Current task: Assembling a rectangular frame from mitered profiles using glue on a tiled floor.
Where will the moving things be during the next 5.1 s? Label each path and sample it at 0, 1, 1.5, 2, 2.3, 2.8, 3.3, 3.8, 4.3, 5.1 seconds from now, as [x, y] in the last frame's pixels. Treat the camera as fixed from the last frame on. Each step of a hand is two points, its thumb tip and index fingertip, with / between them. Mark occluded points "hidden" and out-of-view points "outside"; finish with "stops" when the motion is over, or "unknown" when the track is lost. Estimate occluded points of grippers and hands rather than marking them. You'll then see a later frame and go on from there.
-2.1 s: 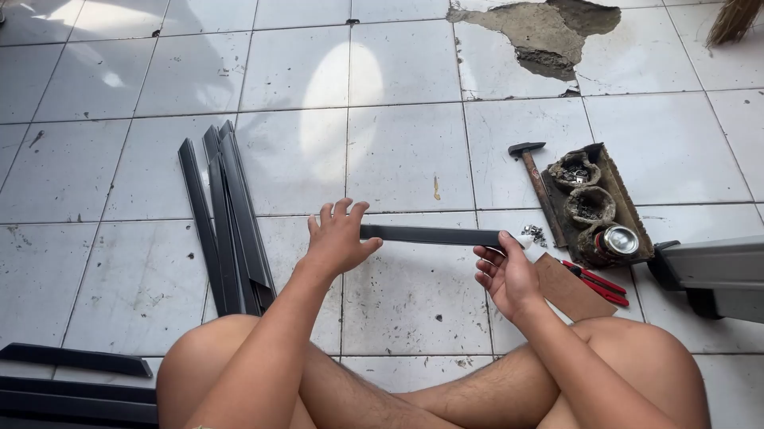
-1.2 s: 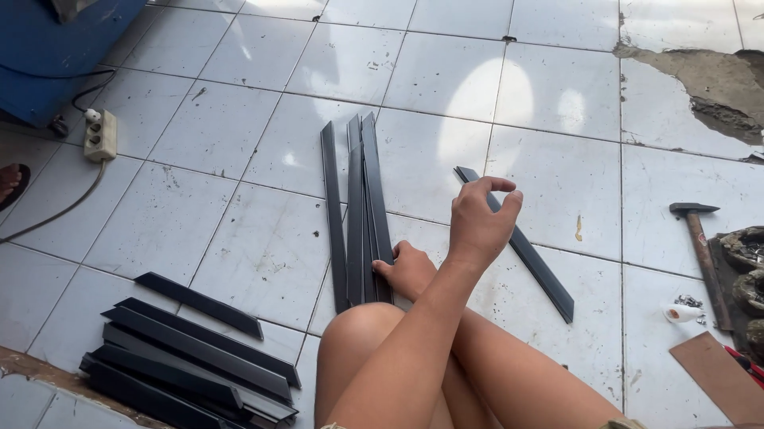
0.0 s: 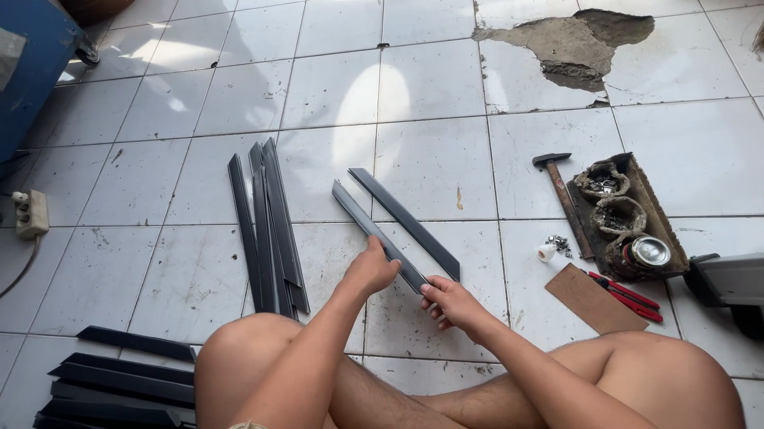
short black mitered profile: [406, 222] [406, 222] [406, 222] [406, 222] [406, 222] [406, 222] [407, 226] [470, 229] [472, 224] [476, 219]
short black mitered profile: [382, 240] [286, 246] stops
long black mitered profile: [247, 236] [232, 229] [388, 222] [479, 243] [449, 240] [369, 232] [360, 234] [371, 239] [370, 232] [370, 232]
black mitered profile: hidden hidden [255, 253] [255, 253] [255, 253] [244, 252] [233, 262] stops
wooden-handled hammer: [566, 203] [566, 203] [566, 203] [566, 203] [566, 203] [566, 203] [566, 203] [566, 203] [566, 203] [665, 166]
cardboard tray with nail cups and can: [624, 218] [624, 218] [624, 218] [624, 218] [624, 218] [624, 218] [624, 218] [624, 218] [625, 215] [729, 186]
left hand: [392, 260]/[378, 248] [233, 260]/[217, 260] [395, 236]/[385, 231] [415, 253]/[424, 234] [313, 228]/[275, 195] [286, 265]/[242, 233] [382, 233]/[398, 237] [402, 272]/[410, 250] [440, 250]/[424, 249] [448, 246]/[446, 240]
right hand: [427, 287]/[418, 287] [348, 290]/[356, 288] [473, 277]/[471, 275] [564, 223]/[533, 216] [521, 250]/[489, 240] [417, 265]/[403, 263] [428, 277]/[438, 235] [516, 246]/[531, 233] [601, 217]/[633, 181] [670, 187]/[739, 150]

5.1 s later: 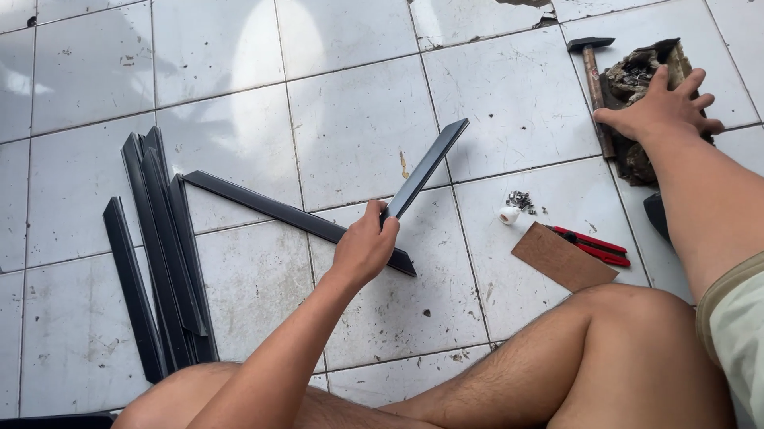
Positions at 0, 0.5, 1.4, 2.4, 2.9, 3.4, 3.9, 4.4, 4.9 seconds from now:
short black mitered profile: [415, 182] [396, 172] [432, 145] [432, 145] [432, 145] [432, 145] [432, 145] [419, 161] [419, 163]
long black mitered profile: [301, 219] [301, 219] [303, 212] [314, 204] [309, 206] [309, 207] [301, 211] stops
left hand: [388, 221]/[386, 212] [397, 208]/[389, 180] [391, 254]/[396, 235] [427, 236]/[426, 228] [404, 222]/[402, 224] [409, 245]/[418, 215] [395, 254]/[405, 226] [415, 215]/[409, 200] [416, 223]/[411, 206]
right hand: [604, 117]/[666, 70] [483, 189]/[471, 190] [451, 243]/[447, 251] [458, 203]/[424, 218] [422, 230]/[418, 222] [427, 238]/[428, 228] [446, 237]/[470, 219] [417, 243]/[431, 234] [432, 244]/[442, 229]

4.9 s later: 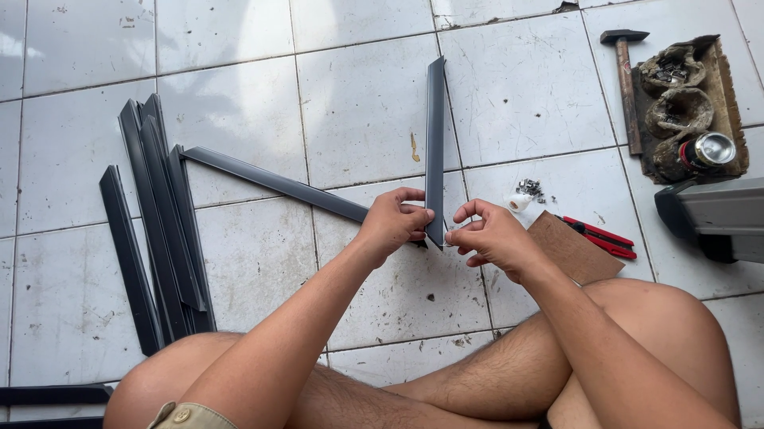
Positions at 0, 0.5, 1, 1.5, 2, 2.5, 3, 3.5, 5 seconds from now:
short black mitered profile: [434, 153] [439, 152] [448, 144] [446, 139] [447, 137] [459, 141] stops
left hand: [429, 216]/[423, 197] [429, 202]/[428, 202] [431, 200]/[430, 187] [414, 243]/[414, 223] stops
right hand: [444, 239]/[455, 222] [451, 212]/[451, 199] [452, 211]/[449, 217] [443, 222]/[451, 224] [445, 218]/[448, 240] [445, 226]/[447, 246] stops

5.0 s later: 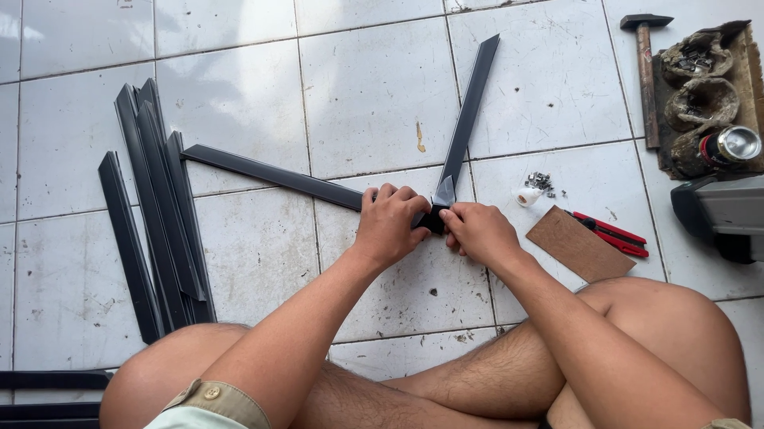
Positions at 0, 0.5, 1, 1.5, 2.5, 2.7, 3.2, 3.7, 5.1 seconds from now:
small white glue bottle: [531, 199] [531, 199] [531, 199] [531, 199] [539, 194] [525, 201] [471, 245] [463, 246] [460, 244]
left hand: [423, 231]/[425, 212] [423, 228]/[441, 202] [421, 228]/[439, 217] stops
right hand: [449, 216]/[448, 238] [445, 219]/[445, 239] [441, 228]/[447, 250] [467, 259]/[471, 266] [534, 200]/[536, 183] [517, 211]/[520, 198] [475, 258]/[475, 246] [466, 258]/[474, 251] [464, 255]/[472, 250]

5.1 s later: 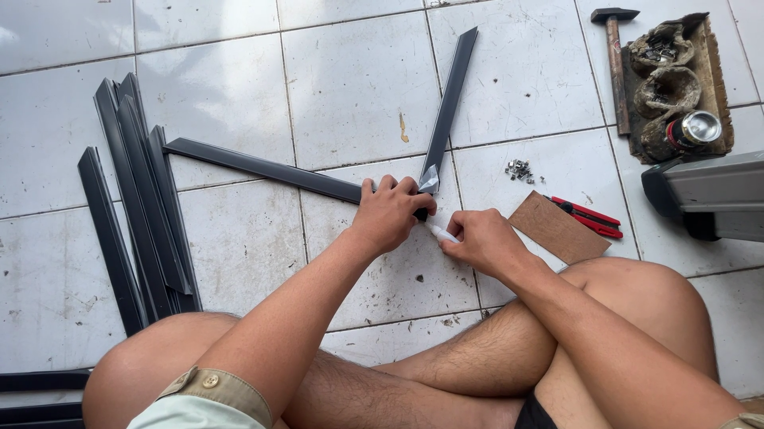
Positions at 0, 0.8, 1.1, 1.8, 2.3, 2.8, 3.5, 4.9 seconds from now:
small white glue bottle: [443, 235] [442, 234] [443, 233] [486, 194] [493, 179] stops
brown rectangular board: [559, 229] [559, 229] [559, 229] [559, 229] [559, 229] [559, 229] [559, 229] [496, 233]
right hand: [447, 245]/[454, 241] [447, 244]/[454, 241] [447, 244]/[453, 240] [483, 207]/[491, 198] [488, 188]/[493, 170] [439, 241]/[456, 244] [439, 237]/[453, 239] [458, 275]/[470, 254]

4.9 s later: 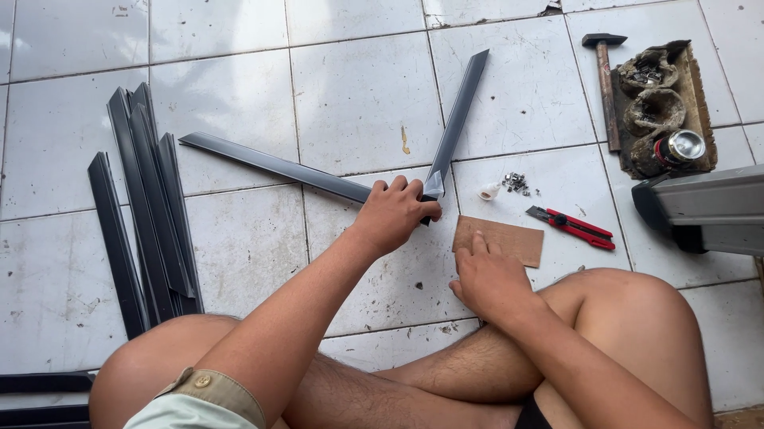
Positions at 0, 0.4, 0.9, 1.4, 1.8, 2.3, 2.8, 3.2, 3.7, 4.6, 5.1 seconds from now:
brown rectangular board: [498, 242] [443, 225] [432, 210] [421, 208] [411, 207] stops
left hand: [415, 218]/[427, 217] [415, 213]/[426, 213] [416, 215]/[427, 214] [411, 223]/[428, 219] [394, 225]/[406, 194] [398, 224]/[401, 205] [400, 222]/[403, 206] [403, 220]/[406, 201] [406, 220]/[410, 197] stops
right hand: [459, 283]/[470, 263] [460, 265]/[460, 239] [462, 238]/[440, 217] [462, 235]/[441, 208] [461, 234]/[444, 205] [460, 231]/[444, 208] [448, 235]/[434, 216] [450, 229]/[435, 211] [456, 230]/[441, 216] [450, 240]/[430, 232] [443, 232]/[447, 259]

